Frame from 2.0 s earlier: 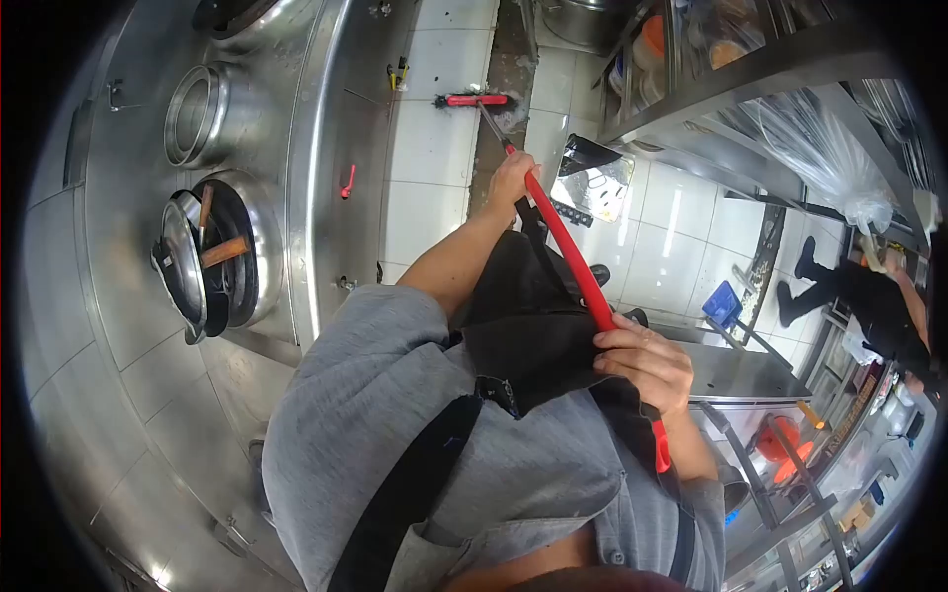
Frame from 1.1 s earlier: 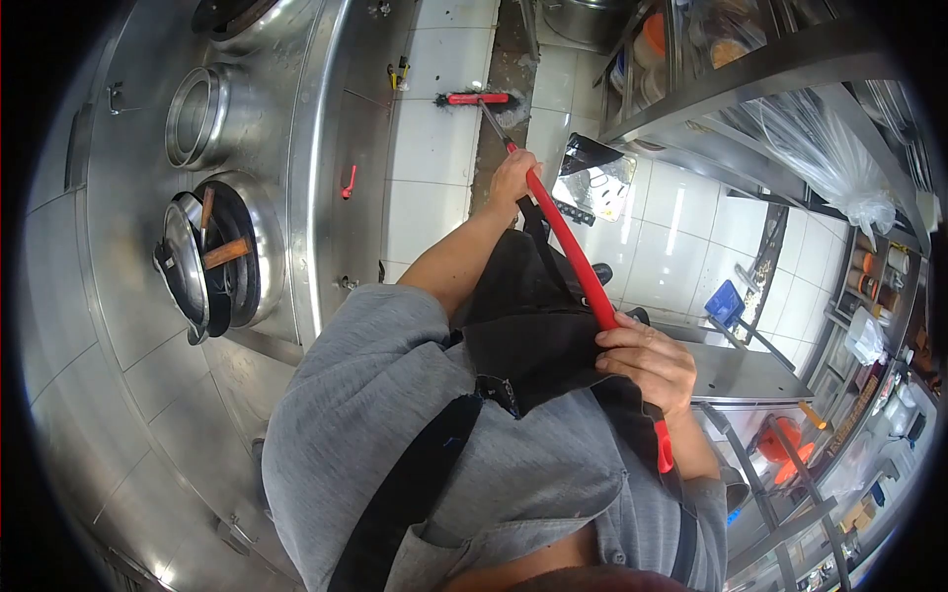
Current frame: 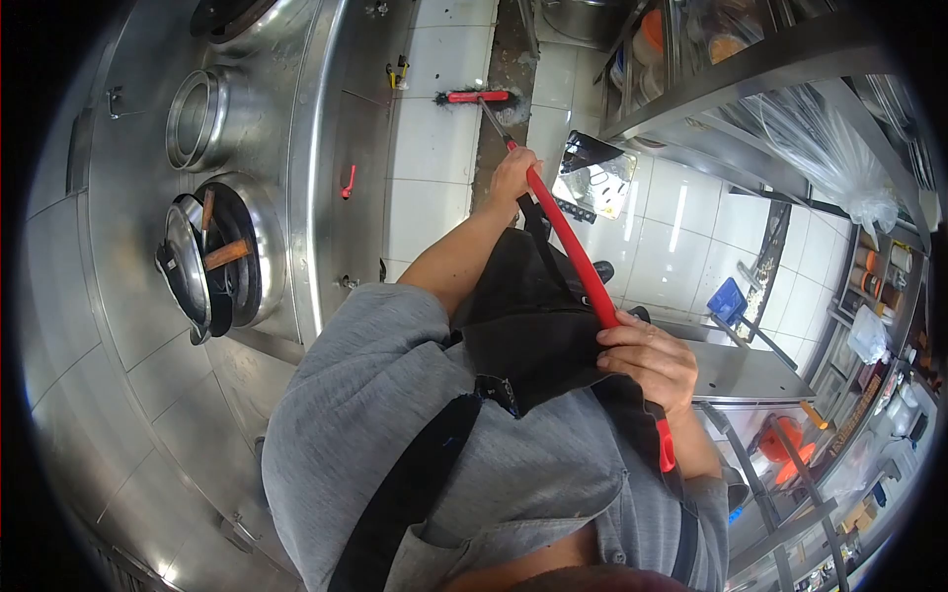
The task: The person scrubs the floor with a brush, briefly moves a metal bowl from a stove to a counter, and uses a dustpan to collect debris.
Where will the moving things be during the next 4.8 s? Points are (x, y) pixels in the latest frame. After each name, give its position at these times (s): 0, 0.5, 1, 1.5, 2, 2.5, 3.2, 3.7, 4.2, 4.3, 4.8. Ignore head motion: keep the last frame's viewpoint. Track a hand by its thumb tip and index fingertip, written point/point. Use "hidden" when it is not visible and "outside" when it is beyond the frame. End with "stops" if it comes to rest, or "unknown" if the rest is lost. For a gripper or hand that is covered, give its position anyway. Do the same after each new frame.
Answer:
red long-handled floor brush: (547, 204) (554, 206) (608, 231) (567, 233) (556, 216) (553, 205) (479, 51) (493, 126) (503, 181) (517, 182) (551, 199)
left hand: (540, 164)/(531, 164) (541, 168)/(533, 166) (571, 181)/(565, 179) (557, 191)/(547, 193) (547, 175)/(539, 174) (550, 164)/(541, 166) (488, 52)/(480, 43) (512, 113)/(502, 122) (522, 164)/(506, 172) (540, 165)/(524, 173) (581, 167)/(563, 171)
right hand: (603, 377)/(610, 364) (610, 369)/(618, 356) (707, 427)/(713, 423) (674, 441)/(669, 436) (641, 386)/(639, 382) (662, 417)/(667, 408) (514, 80)/(509, 77) (735, 218)/(755, 190) (690, 290)/(704, 257) (746, 325)/(763, 266) (684, 530)/(710, 504)

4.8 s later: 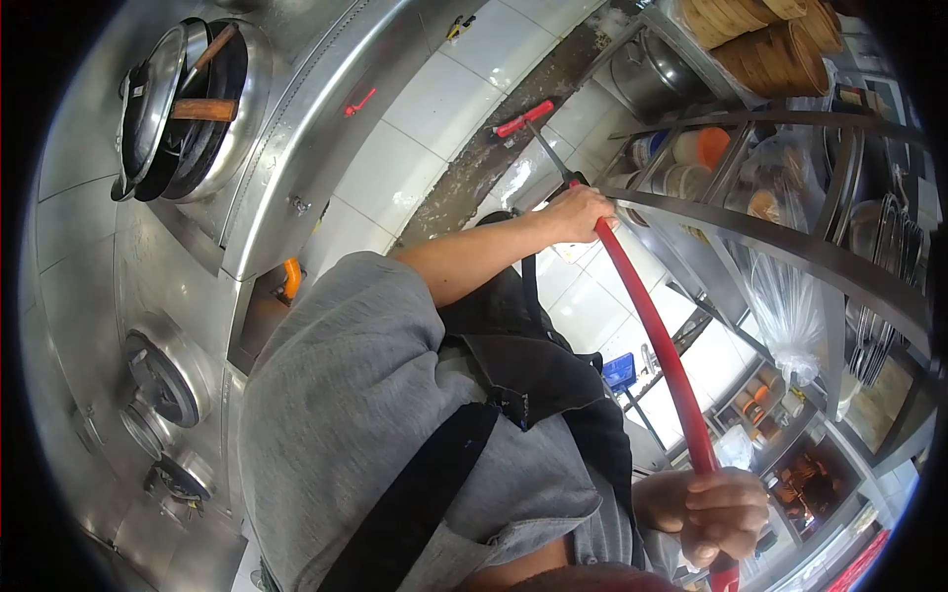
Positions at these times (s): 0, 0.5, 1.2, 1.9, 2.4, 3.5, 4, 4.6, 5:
red long-handled floor brush: (619, 258) (620, 224) (390, 292) (395, 442) (370, 482) (332, 539) (289, 547) (300, 557) (298, 567)
left hand: (614, 226)/(596, 221) (625, 207)/(603, 201) (400, 249)/(393, 248) (386, 386)/(394, 389) (368, 399)/(384, 398) (350, 482)/(353, 480) (293, 504)/(297, 504) (308, 517)/(312, 516) (304, 537)/(308, 536)
right hand: (697, 542)/(708, 527) (837, 534)/(816, 533) (568, 377)/(569, 368) (325, 571)/(353, 547) outside outside outside outside outside

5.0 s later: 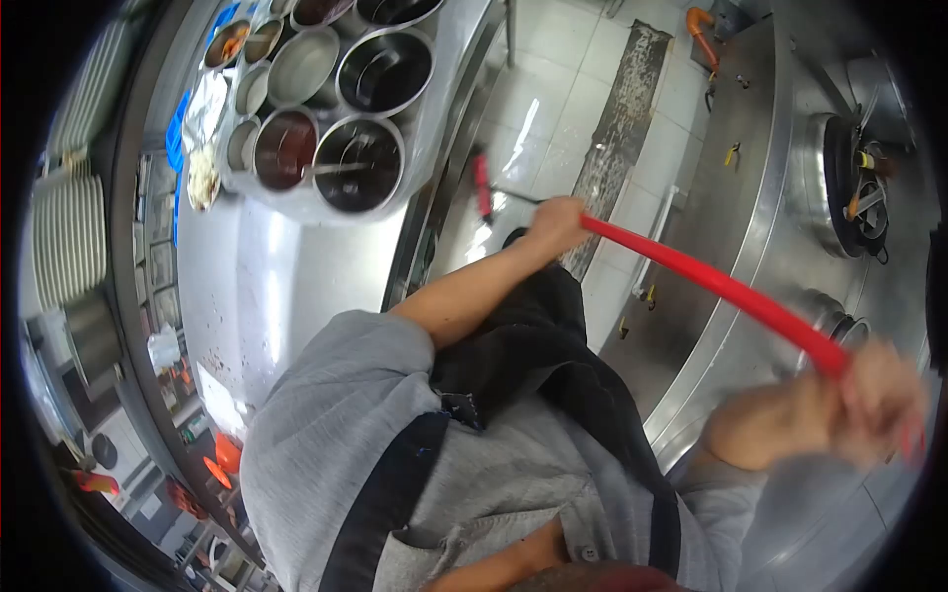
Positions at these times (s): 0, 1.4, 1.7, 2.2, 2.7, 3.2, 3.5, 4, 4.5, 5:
red long-handled floor brush: (619, 237) outside outside outside outside outside (734, 8) (736, 1) outside (775, 25)
left hand: (587, 220)/(577, 219) outside outside outside outside (662, 6)/(656, 2) (700, 46)/(698, 46) (704, 15)/(705, 13) (714, 11)/(721, 10) (760, 46)/(750, 40)
right hand: (885, 397)/(878, 404) outside unknown

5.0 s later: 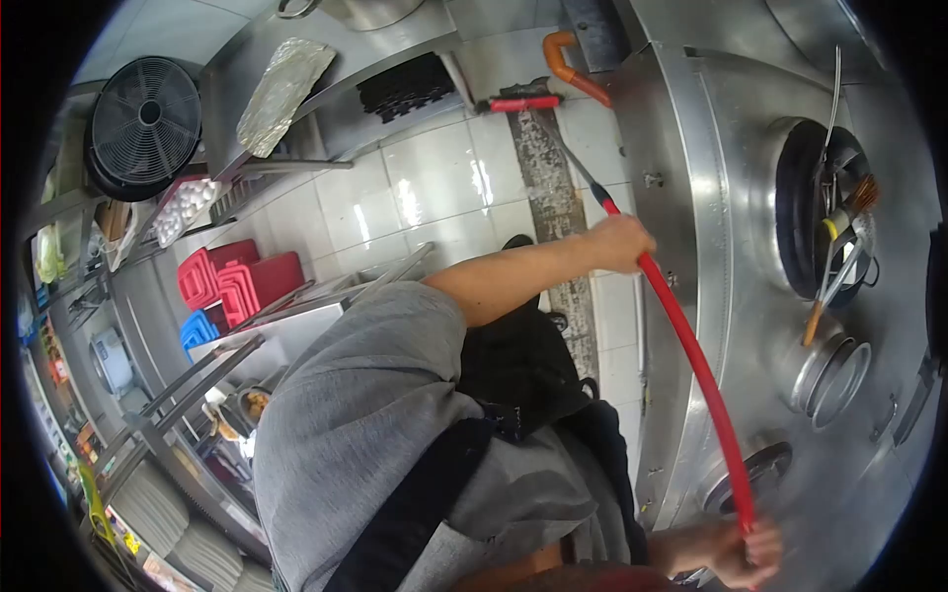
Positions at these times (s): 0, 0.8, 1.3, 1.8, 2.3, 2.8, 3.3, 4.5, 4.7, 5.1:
red long-handled floor brush: (661, 289) (552, 256) (653, 431) (648, 456) (617, 546) (575, 569) (522, 589) outside outside outside
left hand: (650, 268)/(636, 255) (538, 237)/(530, 224) (638, 384)/(631, 376) (629, 399)/(629, 386) (600, 489)/(606, 476) (563, 507)/(568, 500) (507, 535)/(511, 534) (539, 577)/(542, 576) (551, 590)/(554, 589) (569, 591)/(574, 590)
right hand: (773, 569)/(755, 560) (660, 387)/(656, 377) (699, 587)/(696, 579) (631, 590)/(629, 579) outside outside outside outside outside outside

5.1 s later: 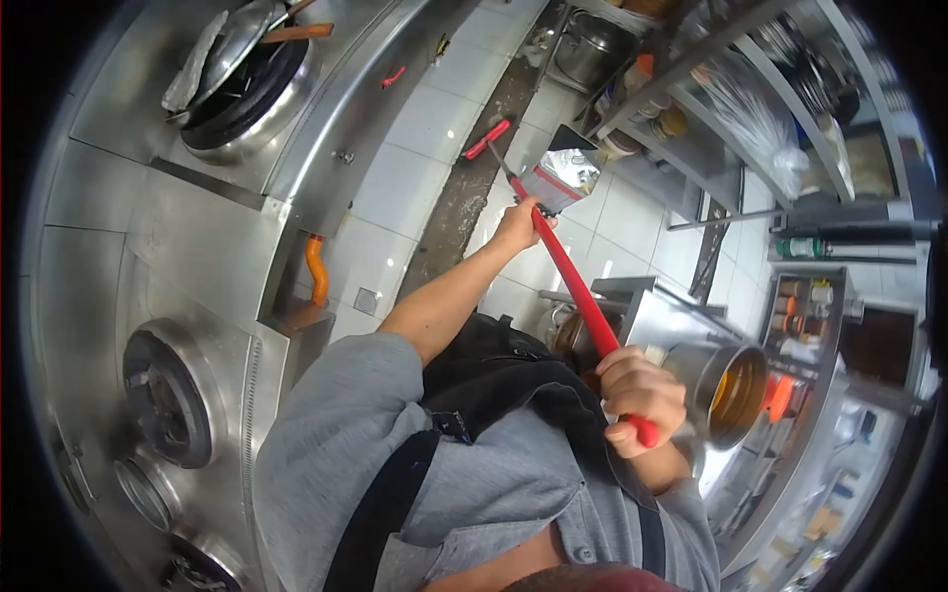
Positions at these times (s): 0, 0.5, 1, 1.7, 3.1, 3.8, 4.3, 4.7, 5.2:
red long-handled floor brush: (551, 243) (573, 139) (575, 125) (571, 113) (585, 105) (569, 115) (575, 116) (570, 117) (566, 107)
left hand: (544, 224)/(533, 204) (574, 144)/(563, 137) (575, 130)/(562, 129) (574, 120)/(560, 118) (586, 109)/(573, 114) (568, 113)/(557, 117) (574, 113)/(563, 116) (570, 112)/(560, 117) (569, 105)/(557, 107)
right hand: (601, 429)/(612, 409) (611, 195)/(600, 174) (610, 178)/(609, 171) (612, 166)/(608, 159) (626, 162)/(625, 147) (598, 163)/(594, 147) (599, 162)/(601, 146) (593, 158)/(592, 147) (588, 148)/(583, 134)

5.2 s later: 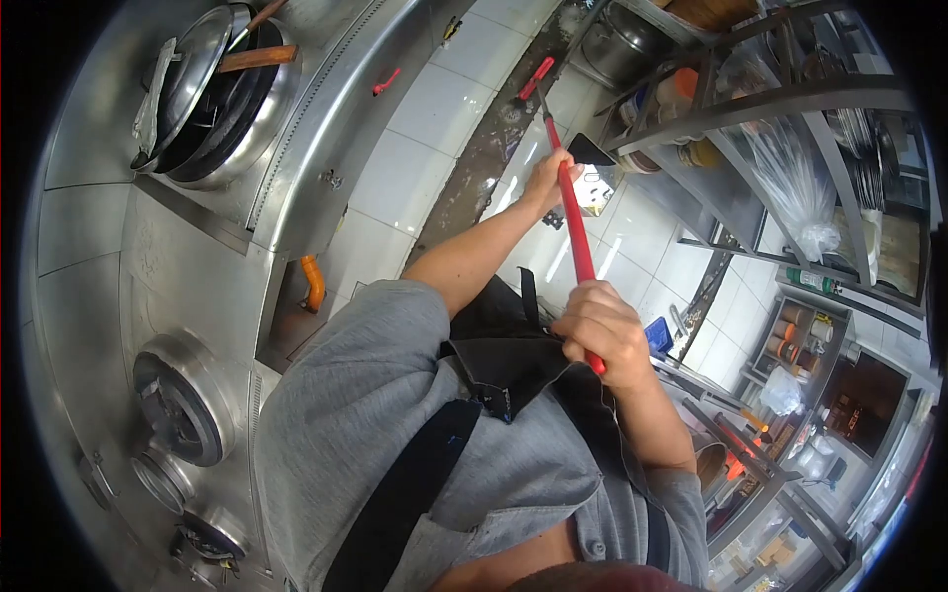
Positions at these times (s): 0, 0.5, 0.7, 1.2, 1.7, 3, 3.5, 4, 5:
red long-handled floor brush: (572, 207) (611, 230) (598, 233) (563, 215) (563, 222) (585, 235) (565, 227) stops
left hand: (582, 168)/(567, 167) (605, 212)/(589, 209) (586, 217)/(576, 214) (555, 196)/(551, 193) (559, 202)/(547, 197) (576, 211)/(565, 206) (559, 199)/(550, 196) stops
right hand: (569, 336)/(566, 330) (741, 389)/(722, 372) (711, 373)/(693, 359) (605, 337)/(603, 332) (593, 345)/(596, 339) (640, 363)/(634, 359) (580, 348)/(586, 344) stops

